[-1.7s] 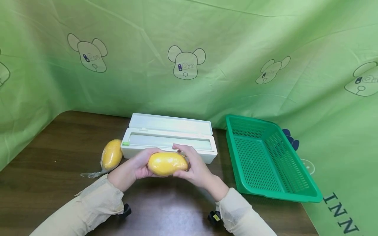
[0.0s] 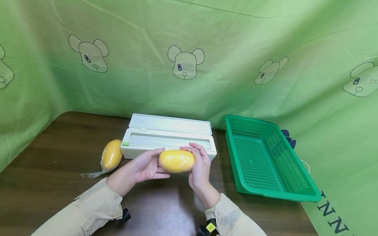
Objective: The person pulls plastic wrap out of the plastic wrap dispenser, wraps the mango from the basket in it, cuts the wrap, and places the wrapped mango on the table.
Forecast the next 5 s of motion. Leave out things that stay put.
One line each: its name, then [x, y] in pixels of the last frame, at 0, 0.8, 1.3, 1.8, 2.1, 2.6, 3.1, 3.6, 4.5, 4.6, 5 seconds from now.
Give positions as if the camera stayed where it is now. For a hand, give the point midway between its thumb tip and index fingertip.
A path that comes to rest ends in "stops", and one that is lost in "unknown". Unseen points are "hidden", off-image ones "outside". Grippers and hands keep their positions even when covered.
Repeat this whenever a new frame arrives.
yellow mango in plastic wrap: [177, 161] [171, 162] [169, 164] [168, 169] [169, 171] [169, 169] [175, 166] [174, 171] [173, 167] stops
left hand: [172, 153] [170, 153] [168, 155] [168, 161] [169, 162] [168, 160] [172, 159] [173, 166] [171, 162] [172, 162] [171, 159]
right hand: [194, 147] [182, 151] [173, 168] [178, 170] [178, 173] [176, 171] [190, 152] [196, 160] [193, 156] [193, 154] [188, 156]

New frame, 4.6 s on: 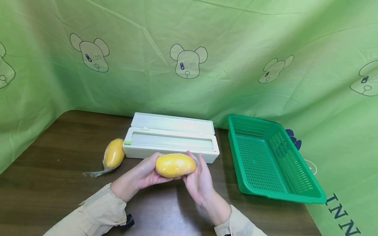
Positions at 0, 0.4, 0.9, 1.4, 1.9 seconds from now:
yellow mango in plastic wrap: [175, 165] [174, 165] [175, 168] [172, 172] [171, 179]
left hand: [174, 162] [174, 159] [168, 163] [164, 165] [162, 170]
right hand: [195, 154] [190, 156] [190, 160] [188, 168] [187, 176]

